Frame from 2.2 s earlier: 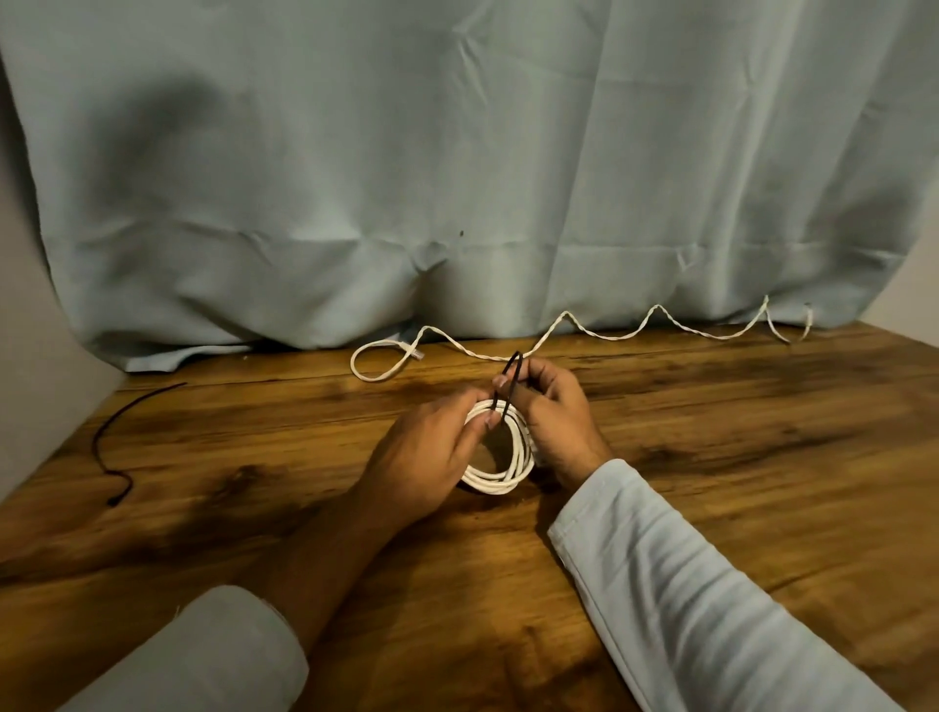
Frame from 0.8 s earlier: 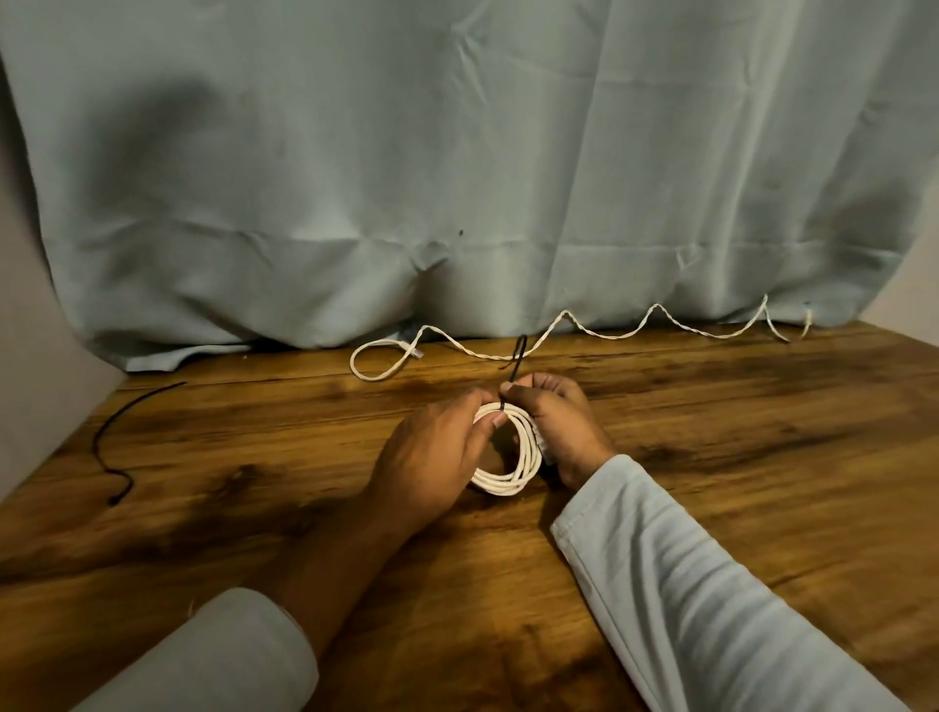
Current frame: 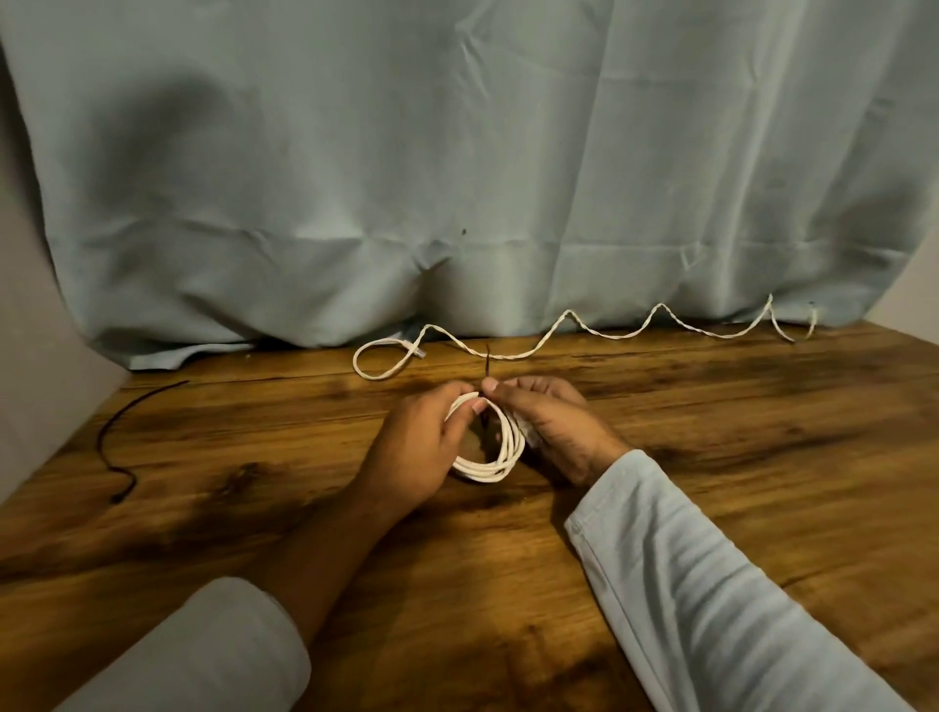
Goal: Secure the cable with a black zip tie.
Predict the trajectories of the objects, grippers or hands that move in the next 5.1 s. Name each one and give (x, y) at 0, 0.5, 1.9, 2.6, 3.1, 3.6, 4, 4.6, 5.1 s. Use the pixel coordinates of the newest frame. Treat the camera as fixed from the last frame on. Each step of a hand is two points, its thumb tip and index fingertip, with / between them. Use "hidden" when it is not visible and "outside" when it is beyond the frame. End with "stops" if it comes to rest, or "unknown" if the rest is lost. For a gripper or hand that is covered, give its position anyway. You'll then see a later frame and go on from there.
black zip tie: (486, 382) (477, 399) (483, 384) (483, 389) (497, 396) (500, 396) (474, 396) stops
left hand: (475, 399)/(482, 395) (473, 399)/(481, 399) (478, 404)/(477, 398) (482, 409)/(479, 398) (489, 410)/(485, 388) (491, 410)/(500, 389) (466, 403)/(474, 391) (472, 404)/(479, 403) (468, 401)/(474, 404)
right hand: (479, 383)/(476, 403) (476, 426)/(474, 430) (485, 380)/(484, 394) (483, 379)/(489, 400) (488, 388)/(487, 406) (490, 419)/(485, 418) (472, 411)/(466, 409) (475, 439)/(470, 435) (466, 433)/(467, 423)

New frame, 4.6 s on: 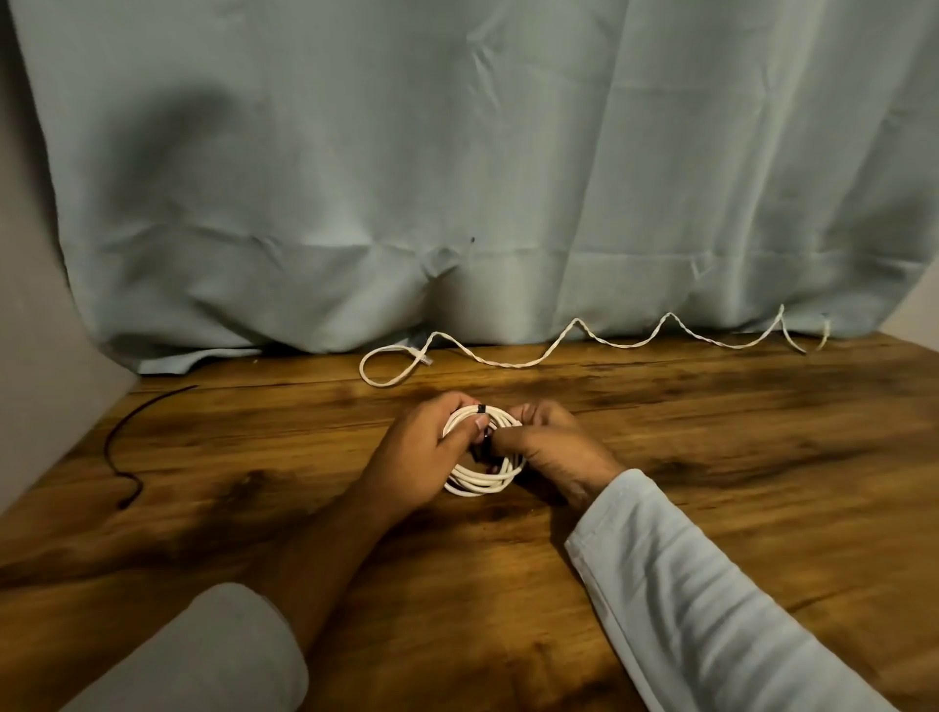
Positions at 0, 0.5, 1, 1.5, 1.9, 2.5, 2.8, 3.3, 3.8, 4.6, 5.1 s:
coiled white cable: (483, 449) (479, 447) (474, 446) (485, 452) (486, 453) (492, 460) (502, 460) (499, 455) (483, 453) (481, 451) (470, 418)
black zip tie: (483, 413) (477, 409) (475, 412) (485, 412) (485, 412) (492, 410) (502, 415) (499, 415) (479, 414) (482, 413) (478, 388)
left hand: (479, 414)/(487, 412) (475, 411)/(481, 413) (471, 402)/(483, 413) (483, 418)/(490, 415) (483, 416)/(481, 401) (493, 425)/(490, 406) (503, 423)/(498, 394) (499, 421)/(507, 400) (481, 416)/(483, 415) (473, 402)/(486, 424) (472, 392)/(469, 381)
right hand: (482, 448)/(477, 445) (473, 443)/(474, 432) (486, 415)/(481, 400) (493, 405)/(492, 409) (486, 402)/(494, 409) (490, 398)/(501, 414) (499, 408)/(496, 420) (497, 413)/(502, 425) (483, 433)/(478, 438) (478, 422)/(489, 407) (489, 392)/(493, 394)

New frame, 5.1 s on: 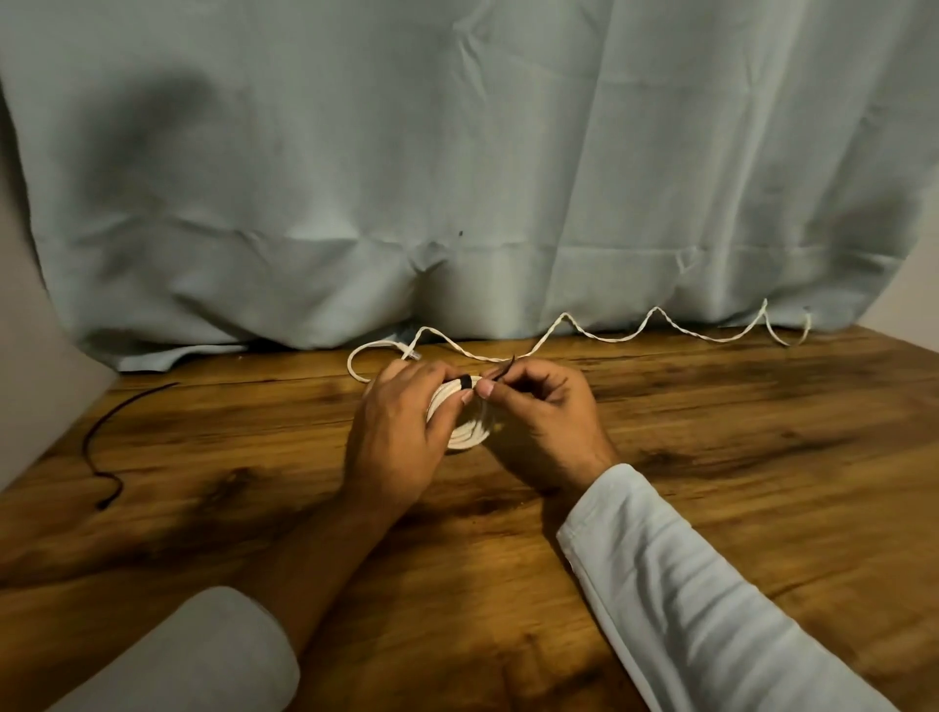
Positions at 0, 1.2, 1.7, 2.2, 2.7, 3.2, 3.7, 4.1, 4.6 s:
black zip tie: (468, 382) (474, 422) (480, 427) (479, 423) (477, 420) (476, 423) (471, 426) stops
left hand: (461, 386)/(459, 375) (465, 432)/(472, 412) (473, 441)/(481, 415) (469, 430)/(475, 409) (471, 433)/(473, 414) (469, 435)/(473, 417) (465, 437)/(470, 420) (459, 429)/(464, 409) (463, 433)/(466, 412)
right hand: (478, 386)/(482, 388) (487, 419)/(481, 422) (489, 423)/(495, 432) (498, 419)/(492, 423) (500, 408)/(493, 401) (495, 423)/(490, 415) (494, 437)/(482, 424) (488, 429)/(481, 413) (486, 419)/(482, 410)

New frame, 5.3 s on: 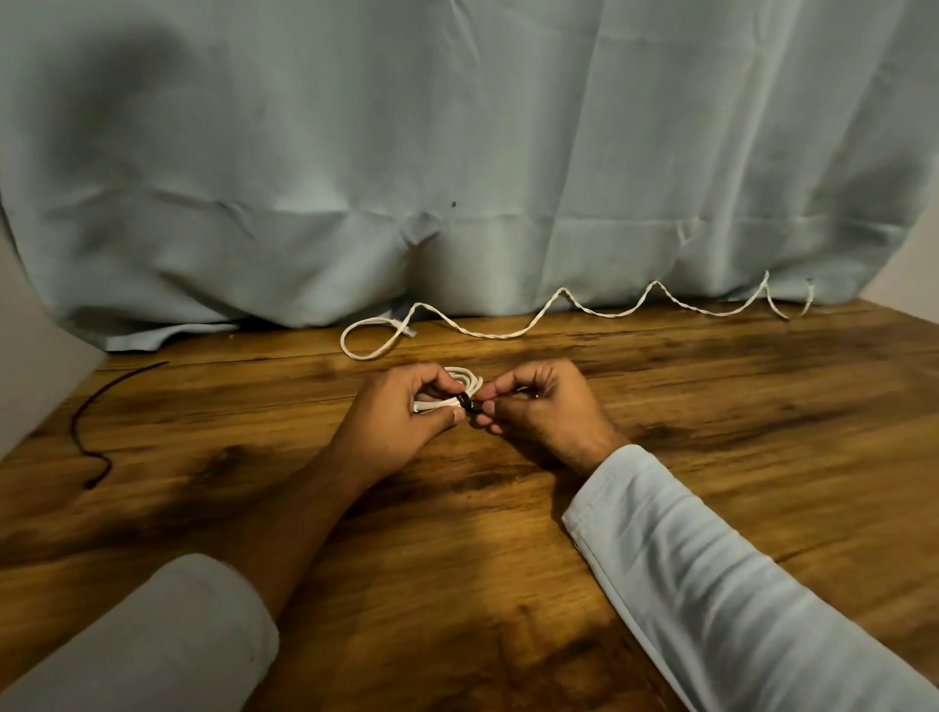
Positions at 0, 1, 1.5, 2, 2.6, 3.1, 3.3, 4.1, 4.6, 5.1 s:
right hand: (488, 407)/(479, 401) (479, 397)/(469, 391) (479, 400)/(475, 396) (481, 392)/(468, 392) (478, 384)/(474, 381) (481, 391)/(470, 380) (475, 397)/(467, 385) (490, 391)/(476, 383) stops

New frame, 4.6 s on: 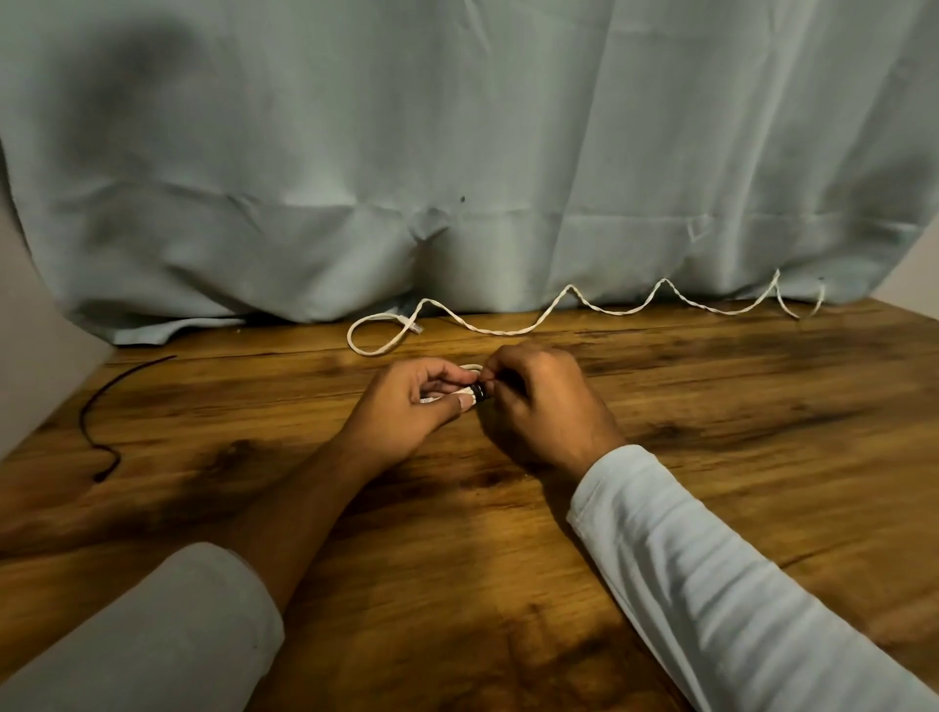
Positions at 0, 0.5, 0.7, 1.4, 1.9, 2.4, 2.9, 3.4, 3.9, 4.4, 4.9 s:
right hand: (496, 383)/(484, 382) (500, 382)/(491, 379) (499, 385)/(495, 380) (493, 384)/(487, 375) (498, 389)/(496, 389) (498, 394)/(490, 395) (495, 400)/(488, 395) (496, 398)/(486, 388) (484, 394)/(474, 386) (494, 394)/(482, 388) (489, 401)/(479, 393)

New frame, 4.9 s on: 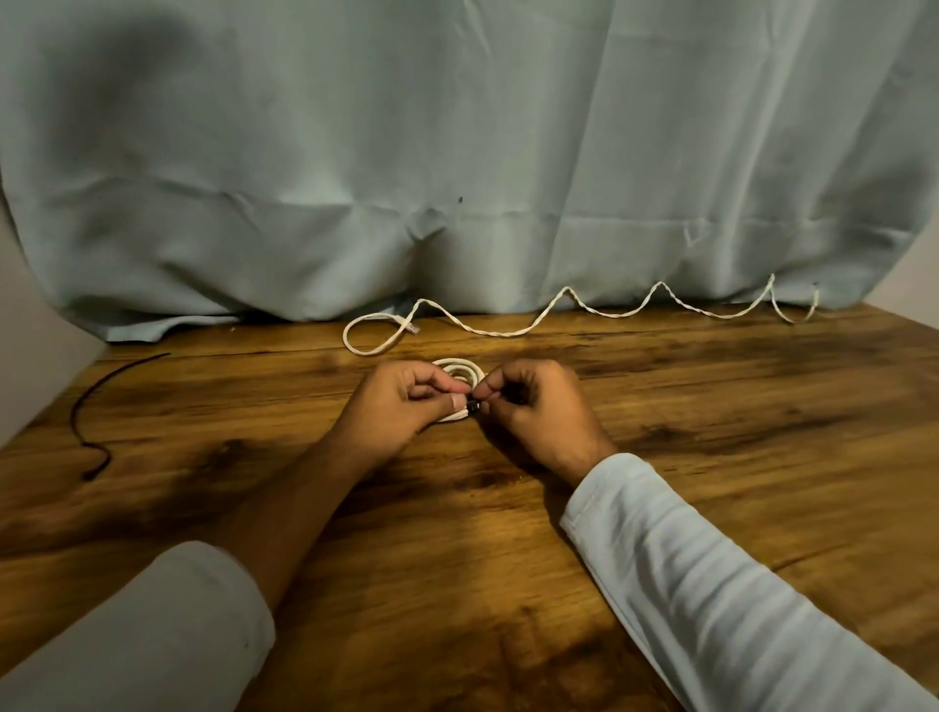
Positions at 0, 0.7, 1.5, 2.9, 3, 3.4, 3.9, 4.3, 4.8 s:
coiled white cable: (456, 388) (456, 396) (458, 386) (463, 396) (462, 395) (469, 389) (467, 381) (458, 375) (485, 377)
black zip tie: (472, 405) (458, 398) (465, 402) (460, 402) (459, 401) (474, 367) (472, 348) (462, 337) (488, 346)
left hand: (460, 402)/(467, 388) (444, 373)/(447, 378) (462, 381)/(458, 390) (455, 380)/(460, 380) (455, 382)/(456, 377) (462, 378)/(473, 352) (443, 364)/(458, 369) (440, 364)/(455, 365) (450, 367)/(464, 362)
right hand: (484, 402)/(474, 394) (469, 407)/(460, 383) (471, 413)/(466, 389) (468, 415)/(470, 394) (470, 414)/(470, 391) (486, 372)/(483, 358) (496, 371)/(484, 368) (496, 369)/(474, 369) (523, 369)/(505, 365)

